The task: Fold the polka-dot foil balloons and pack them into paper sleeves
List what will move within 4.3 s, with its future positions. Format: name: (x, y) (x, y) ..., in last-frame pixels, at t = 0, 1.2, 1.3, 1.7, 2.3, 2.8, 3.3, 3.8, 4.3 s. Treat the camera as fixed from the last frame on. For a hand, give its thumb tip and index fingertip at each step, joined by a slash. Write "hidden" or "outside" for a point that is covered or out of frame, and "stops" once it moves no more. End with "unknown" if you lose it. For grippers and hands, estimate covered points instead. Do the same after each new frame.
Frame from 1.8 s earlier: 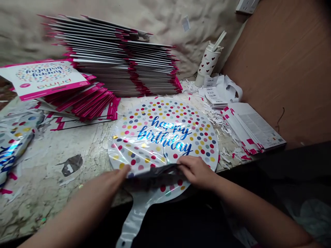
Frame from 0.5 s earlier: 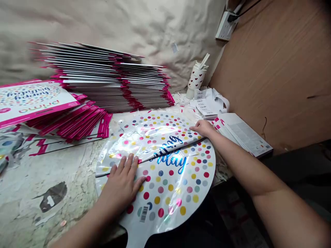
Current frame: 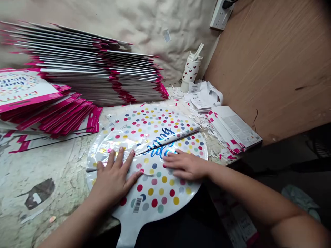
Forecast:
polka-dot foil birthday balloon: (145, 139) (141, 141) (140, 141) (127, 137) (125, 134) (143, 125) (142, 166) (148, 163) (147, 160)
left hand: (138, 171)/(133, 152) (169, 162)/(157, 145) (169, 163)/(158, 145) (145, 188)/(149, 183) (110, 175)/(111, 170) (93, 164)/(90, 149) (147, 157)/(145, 140) (150, 157)/(145, 139) (171, 151)/(172, 137)
right hand: (175, 174)/(164, 167) (180, 134)/(189, 123) (170, 130)/(180, 115) (125, 171)/(105, 160) (118, 154)/(115, 155) (159, 149)/(150, 145) (164, 174)/(158, 157) (178, 143)/(182, 143) (172, 161)/(174, 148)

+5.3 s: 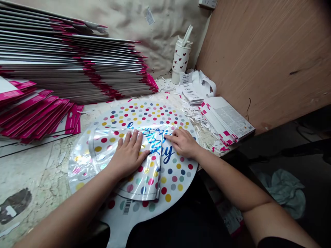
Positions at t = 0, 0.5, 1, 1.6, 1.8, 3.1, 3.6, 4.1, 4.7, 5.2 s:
polka-dot foil birthday balloon: (132, 160) (132, 160) (133, 159) (130, 162) (124, 157) (148, 182) (142, 153) (142, 152) (141, 150) (123, 153)
left hand: (149, 149)/(143, 133) (149, 151)/(143, 134) (157, 151)/(161, 137) (103, 175)/(106, 156) (86, 173)/(87, 155) (133, 188)/(146, 171) (131, 165)/(127, 176) (119, 163)/(123, 165) (144, 164)/(138, 168) unknown
right hand: (171, 143)/(163, 137) (164, 144)/(158, 136) (166, 168)/(166, 139) (161, 137)/(164, 146) (156, 133)/(159, 140) (162, 172)/(149, 167) (155, 146)/(157, 153) (138, 157)/(136, 142) unknown

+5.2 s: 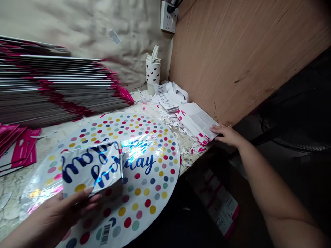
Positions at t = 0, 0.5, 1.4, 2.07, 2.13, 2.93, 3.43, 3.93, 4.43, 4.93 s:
polka-dot foil birthday balloon: (94, 177) (61, 189) (145, 146) (136, 156) (134, 158) (86, 171) hidden hidden hidden hidden
white and pink paper sleeve: (201, 121) hidden hidden (116, 212) (115, 210) (90, 155) (125, 190) (122, 190) (122, 189) (120, 164)

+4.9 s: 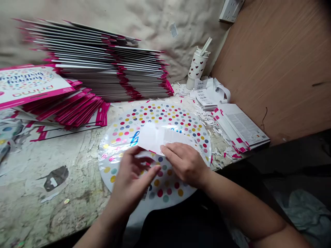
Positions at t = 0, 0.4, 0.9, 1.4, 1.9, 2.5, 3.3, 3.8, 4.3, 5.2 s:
polka-dot foil birthday balloon: (154, 155) (154, 155) (154, 155) (154, 155) (154, 155) (154, 155) (154, 155) (154, 155) (154, 155) (157, 145)
white and pink paper sleeve: (165, 141) (157, 154) (153, 145) (150, 144) (150, 143) (162, 141) (73, 4) hidden hidden hidden
left hand: (152, 163)/(139, 147) (150, 185)/(156, 183) (157, 166)/(149, 164) (143, 172)/(146, 176) (143, 162)/(145, 163) (143, 160)/(140, 137) outside/(87, 2) unknown
right hand: (171, 165)/(161, 152) (172, 176)/(163, 169) (167, 168)/(165, 159) (162, 167)/(154, 159) (151, 177)/(149, 159) (198, 160)/(195, 140) (180, 111)/(179, 107) unknown

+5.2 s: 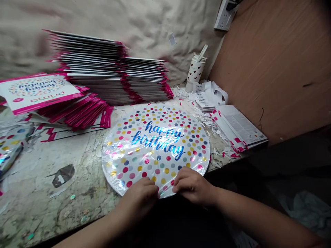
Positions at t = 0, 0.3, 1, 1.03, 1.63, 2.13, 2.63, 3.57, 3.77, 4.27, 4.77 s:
polka-dot foil birthday balloon: (157, 145) (157, 145) (156, 147) (157, 147) (155, 149) (150, 131) (147, 135) (134, 130) (135, 128) (143, 105) (148, 152)
left hand: (156, 194)/(156, 202) (159, 181)/(156, 184) (120, 189)/(131, 170) (118, 189)/(132, 170) (110, 175)/(124, 162) (135, 156)/(132, 143) (141, 159)/(140, 145) (146, 171)/(149, 167) (104, 162)/(114, 154) (131, 167)/(127, 148) (88, 149)/(89, 135)
right hand: (177, 191)/(176, 194) (167, 195)/(167, 184) (162, 184)/(158, 187) (162, 187)/(157, 188) (201, 149)/(193, 145) (185, 119)/(193, 119) (185, 141)/(190, 129) (125, 160)/(110, 150) (126, 156)/(120, 146) (148, 109)/(147, 108) (166, 159)/(159, 161)

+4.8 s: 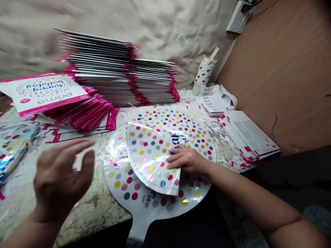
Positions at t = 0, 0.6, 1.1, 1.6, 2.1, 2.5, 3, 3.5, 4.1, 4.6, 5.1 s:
polka-dot foil birthday balloon: (154, 157) (160, 165) (157, 166) (157, 165) (153, 160) (150, 155) (151, 155) (153, 155) (171, 177) (163, 155) (162, 154)
left hand: (96, 156)/(97, 141) (176, 158)/(179, 145) (175, 158)/(178, 144) (176, 160)/(178, 146) (134, 163)/(138, 149) (166, 185)/(163, 164) (163, 186)/(161, 164) (160, 180)/(160, 162) (158, 182)/(167, 166) (154, 169)/(151, 177) (150, 163)/(147, 161)
right hand: (174, 167)/(167, 169) (188, 178)/(179, 176) (190, 171)/(182, 172) (190, 172)/(183, 173) (181, 142)/(185, 152) (177, 138)/(178, 139) (178, 163)/(171, 151) (181, 153)/(172, 150) (185, 170)/(188, 147) (176, 157)/(175, 160) (158, 159)/(157, 144)

